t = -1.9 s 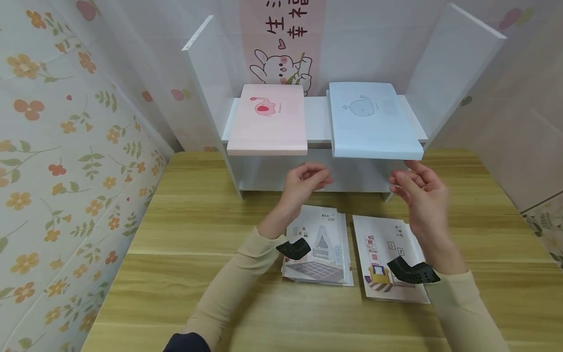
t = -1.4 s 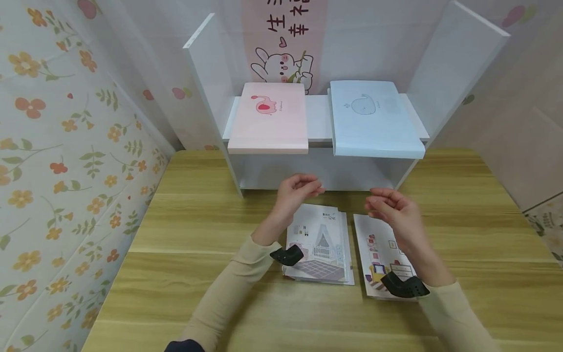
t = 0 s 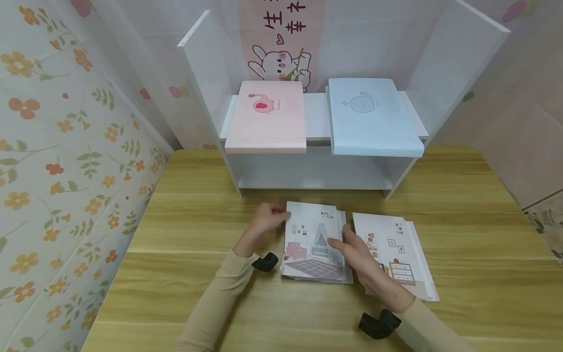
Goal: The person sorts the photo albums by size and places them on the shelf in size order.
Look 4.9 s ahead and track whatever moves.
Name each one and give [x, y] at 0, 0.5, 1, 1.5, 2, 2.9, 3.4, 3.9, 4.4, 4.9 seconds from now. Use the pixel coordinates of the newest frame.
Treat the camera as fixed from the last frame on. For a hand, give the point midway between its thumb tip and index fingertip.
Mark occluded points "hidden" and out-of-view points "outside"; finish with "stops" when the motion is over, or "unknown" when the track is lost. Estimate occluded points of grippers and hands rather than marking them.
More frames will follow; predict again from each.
stack of white albums with pink armchair and gray curtain cover: [316, 242] [307, 242] [299, 243] [295, 241] [296, 238] [304, 201] [291, 185] [283, 182] [279, 178] [277, 180]
left hand: [290, 214] [288, 220] [281, 220] [276, 221] [275, 219] [276, 191] [264, 181] [259, 179] [258, 175] [256, 175]
right hand: [342, 233] [340, 231] [329, 231] [323, 233] [322, 230] [336, 195] [321, 180] [311, 177] [302, 177] [294, 191]

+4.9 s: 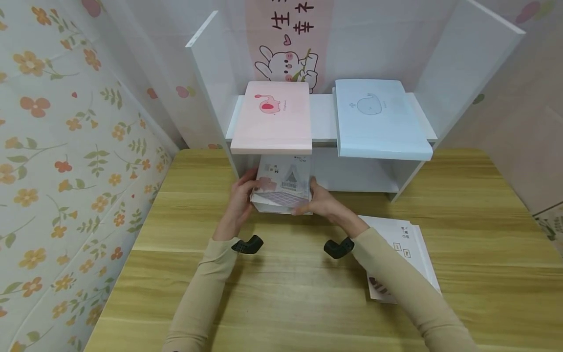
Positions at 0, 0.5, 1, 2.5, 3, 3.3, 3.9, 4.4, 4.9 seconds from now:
stack of white albums with pink armchair and gray curtain cover: [282, 181] [282, 178] [278, 174] stops
left hand: [261, 176] [261, 189] [260, 188] [261, 197] [271, 205] [279, 208] [305, 218] [323, 224] [337, 229]
right hand: [299, 192] [299, 191] [304, 187] [308, 185] [324, 199] [335, 202] [359, 208] [378, 212] [398, 220]

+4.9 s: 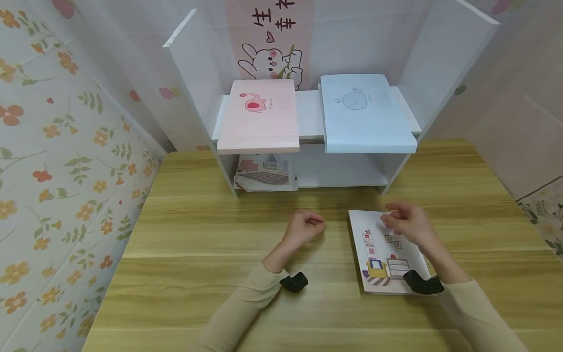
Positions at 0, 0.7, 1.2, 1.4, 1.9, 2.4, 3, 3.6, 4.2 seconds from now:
stack of white albums with yellow armchair and dresser cover: [389, 251] [389, 251] [389, 251] [388, 248] [387, 248] [387, 248] [384, 247] [377, 247] [370, 239]
left hand: [328, 225] [345, 233] [355, 238] [358, 241] [362, 245] [363, 245] [360, 244] [352, 240] [344, 233]
right hand: [387, 213] [404, 219] [414, 228] [417, 229] [417, 233] [418, 233] [415, 238] [411, 234] [404, 229]

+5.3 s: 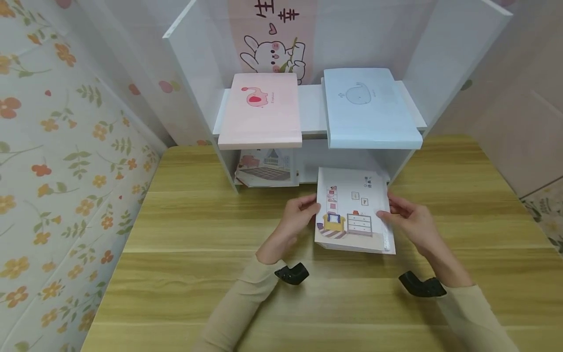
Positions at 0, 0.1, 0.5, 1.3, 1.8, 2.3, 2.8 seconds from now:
stack of white albums with yellow armchair and dresser cover: [354, 209] [351, 205] [347, 189] [341, 167] [342, 164] [341, 163] hidden
left hand: [322, 201] [320, 198] [318, 187] [318, 161] [319, 155] [319, 152] unknown
right hand: [387, 204] [384, 200] [380, 182] [369, 156] [363, 153] [362, 150] unknown

